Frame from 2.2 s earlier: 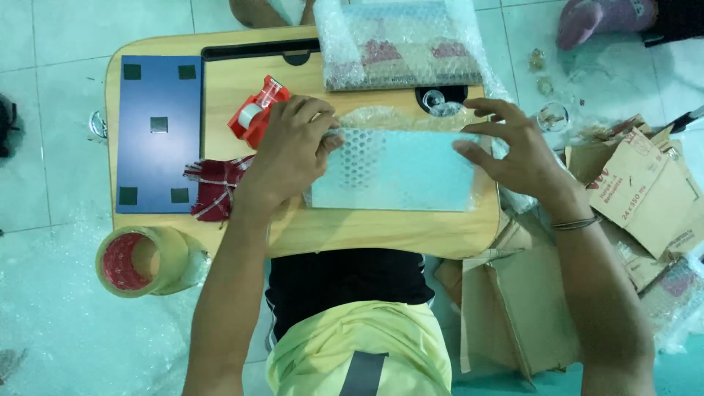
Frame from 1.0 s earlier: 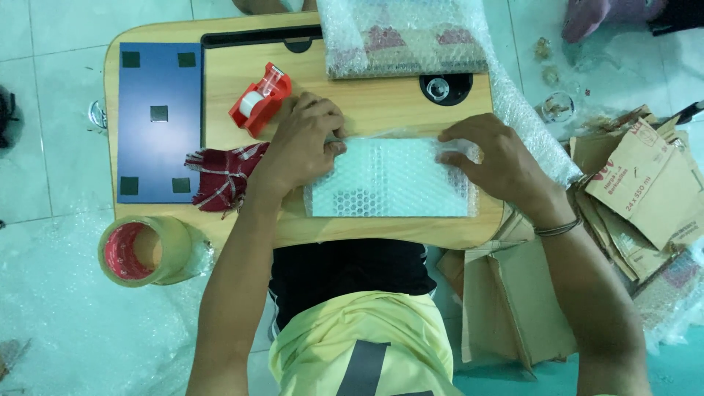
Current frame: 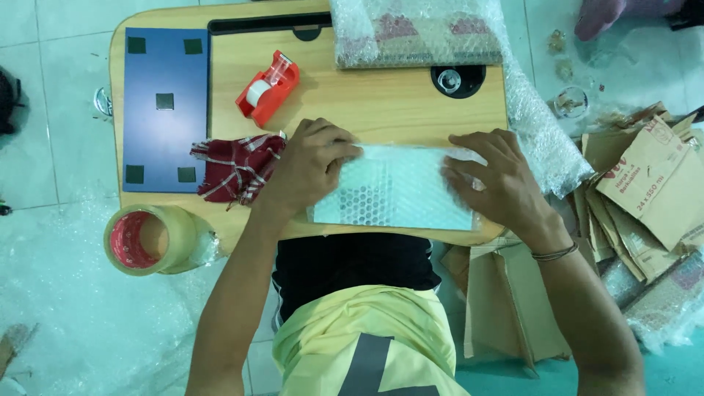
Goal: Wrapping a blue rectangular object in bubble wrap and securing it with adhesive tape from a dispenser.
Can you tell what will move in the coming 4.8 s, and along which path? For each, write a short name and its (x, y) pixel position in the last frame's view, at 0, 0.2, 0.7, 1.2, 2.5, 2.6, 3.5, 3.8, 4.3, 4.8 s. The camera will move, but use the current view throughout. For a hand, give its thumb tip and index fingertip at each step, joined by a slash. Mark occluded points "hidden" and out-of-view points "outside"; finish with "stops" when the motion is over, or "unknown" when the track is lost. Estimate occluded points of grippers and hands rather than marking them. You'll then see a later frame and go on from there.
red tape dispenser: (267, 88) (267, 88) (267, 88) (267, 88) (312, 101) (313, 101) (309, 97) (309, 98) (311, 105) (316, 106)
left hand: (345, 147)/(357, 157) (347, 148)/(352, 160) (338, 160)/(354, 158) (289, 104)/(250, 65) (303, 116)/(307, 93) (304, 114)/(309, 93) (290, 108)/(297, 82) (292, 112)/(297, 81) (303, 115)/(301, 81) (311, 119)/(309, 92)
right hand: (446, 170)/(447, 165) (416, 172)/(416, 151) (378, 189)/(381, 163) (377, 188)/(382, 162) (318, 113)/(334, 106) (323, 110)/(336, 105) (345, 106)/(349, 108) (351, 105)/(357, 107) (356, 105)/(362, 109) (360, 102)/(371, 116)

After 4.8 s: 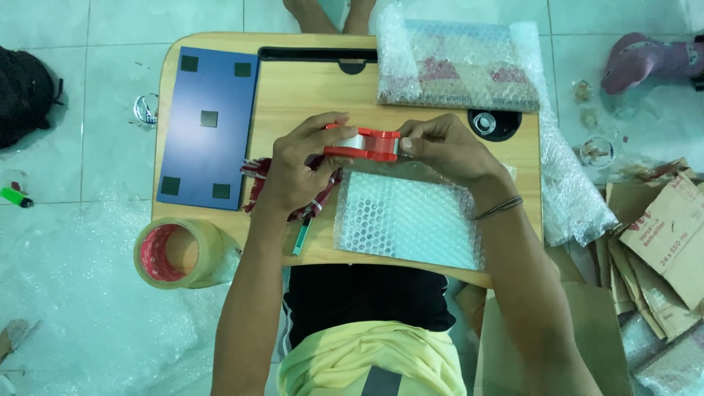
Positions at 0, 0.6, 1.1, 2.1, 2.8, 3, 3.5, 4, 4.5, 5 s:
blue rectangular panel in bubble wrap: (418, 220) (418, 220) (418, 220) (418, 220) (418, 220) (418, 220) (418, 220) (427, 224) (430, 230) (429, 231)
red tape dispenser: (362, 144) (361, 144) (365, 140) (336, 117) (335, 126) stops
left hand: (357, 157)/(359, 132) (354, 153)/(357, 134) (358, 151)/(359, 133) (333, 137)/(300, 86) (338, 142)/(311, 97) (373, 159)/(392, 144) (353, 128)/(349, 124) (371, 159)/(375, 127) (364, 194)/(382, 165) (349, 182)/(358, 165)
right hand: (403, 143)/(411, 156) (396, 145)/(403, 159) (399, 139)/(410, 154) (421, 123)/(412, 131) (397, 147)/(396, 89) (400, 155)/(390, 93) (389, 160)/(392, 112) (378, 180)/(386, 172) (379, 199)/(389, 183) (380, 197)/(378, 193)

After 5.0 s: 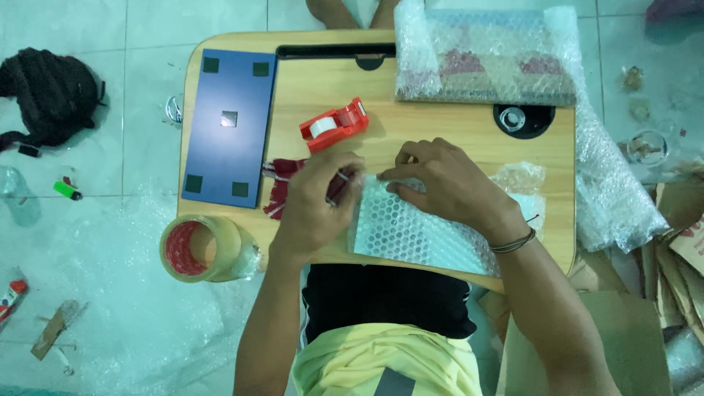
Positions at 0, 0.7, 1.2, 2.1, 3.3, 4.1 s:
red tape dispenser: (334, 125) (334, 125) (334, 125) (334, 125) (334, 125) (386, 136)
left hand: (358, 176)/(367, 158) (369, 171)/(384, 162) (369, 181)/(378, 178) (385, 241)/(387, 192) (358, 154)/(333, 119) (378, 146)/(386, 134)
right hand: (394, 190)/(392, 186) (378, 186)/(389, 175) (382, 185)/(390, 175) (391, 194)/(388, 177) (463, 101)/(438, 112) (391, 157)/(404, 113)

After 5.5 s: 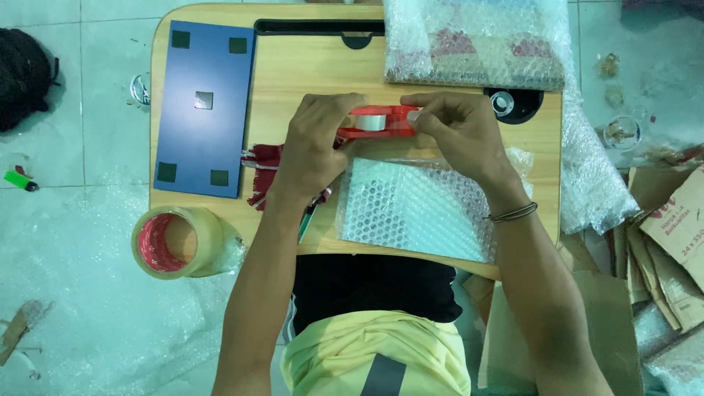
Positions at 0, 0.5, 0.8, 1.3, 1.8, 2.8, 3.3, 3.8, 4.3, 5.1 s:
red tape dispenser: (378, 121) (376, 117) (373, 116) (372, 117) (371, 118) (368, 115) (366, 113) (362, 110) (374, 112) (374, 112)
left hand: (366, 138)/(369, 100) (361, 133)/(363, 99) (363, 136)/(352, 101) (358, 132)/(353, 100) (341, 136)/(352, 98) (351, 136)/(348, 94) (341, 134)/(346, 92) (351, 134)/(341, 91) (399, 133)/(420, 118) (408, 134)/(405, 125)
right hand: (416, 118)/(413, 129) (421, 112)/(420, 125) (415, 117)/(414, 124) (415, 114)/(418, 121) (412, 119)/(415, 127) (410, 116)/(419, 128) (406, 122)/(413, 121) (412, 117)/(405, 111) (440, 102)/(424, 126) (429, 104)/(413, 114)

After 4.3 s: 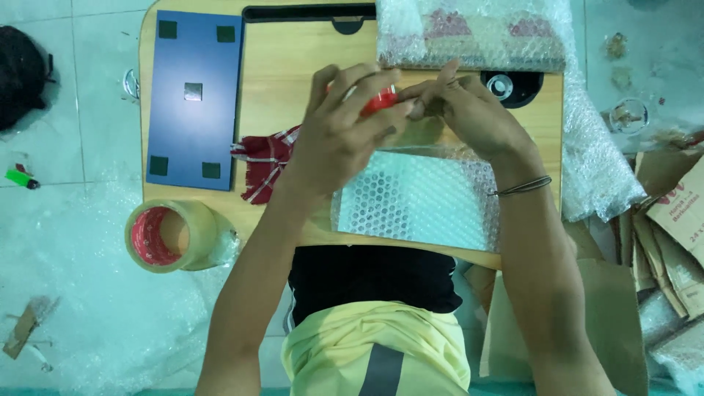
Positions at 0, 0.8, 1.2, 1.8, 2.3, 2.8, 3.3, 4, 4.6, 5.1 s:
blue rectangular panel in bubble wrap: (425, 198) (425, 198) (425, 198) (436, 201) (437, 201) (439, 203) (437, 202) (433, 201) (426, 198) (426, 198)
red tape dispenser: (364, 99) (364, 99) (364, 99) (364, 99) (364, 99) (364, 99) (364, 99) (364, 99) (364, 99) (385, 110)
left hand: (390, 120)/(410, 104) (397, 120)/(393, 111) (394, 136)/(404, 119) (400, 154)/(429, 139) (399, 166)/(428, 158) (398, 175)/(423, 169) (407, 210)/(426, 186) (404, 211)/(410, 190) (366, 120)/(354, 84) (373, 118)/(378, 93)
right hand: (432, 86)/(416, 112) (419, 88)/(405, 100) (428, 100)/(434, 99) (419, 172)/(420, 170) (410, 175)/(422, 170) (410, 172)/(422, 170) (416, 171)/(426, 174) (413, 168)/(424, 170) (418, 172)/(426, 170) (386, 122)/(407, 99)

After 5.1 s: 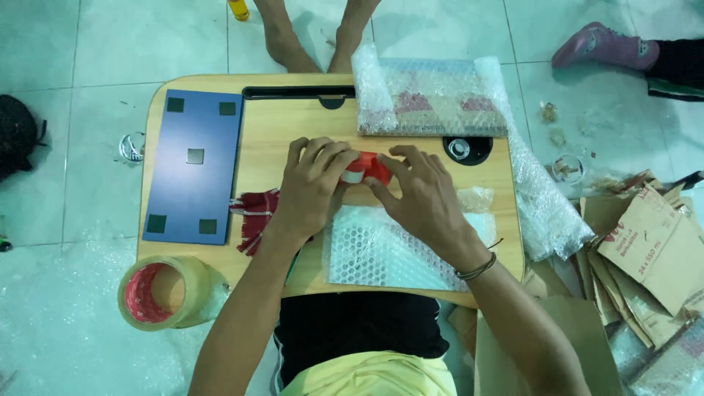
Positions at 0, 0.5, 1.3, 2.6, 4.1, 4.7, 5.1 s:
left hand: (354, 177)/(357, 156) (342, 174)/(358, 159) (332, 182)/(353, 155) (330, 179)/(350, 149) (346, 175)/(351, 149) (338, 186)/(348, 152) (336, 181)/(344, 149)
right hand: (366, 180)/(383, 159) (379, 188)/(383, 188) (393, 179)/(396, 187) (392, 174)/(395, 184) (400, 177)/(392, 176) (395, 180)/(389, 181) (392, 182)/(386, 180)

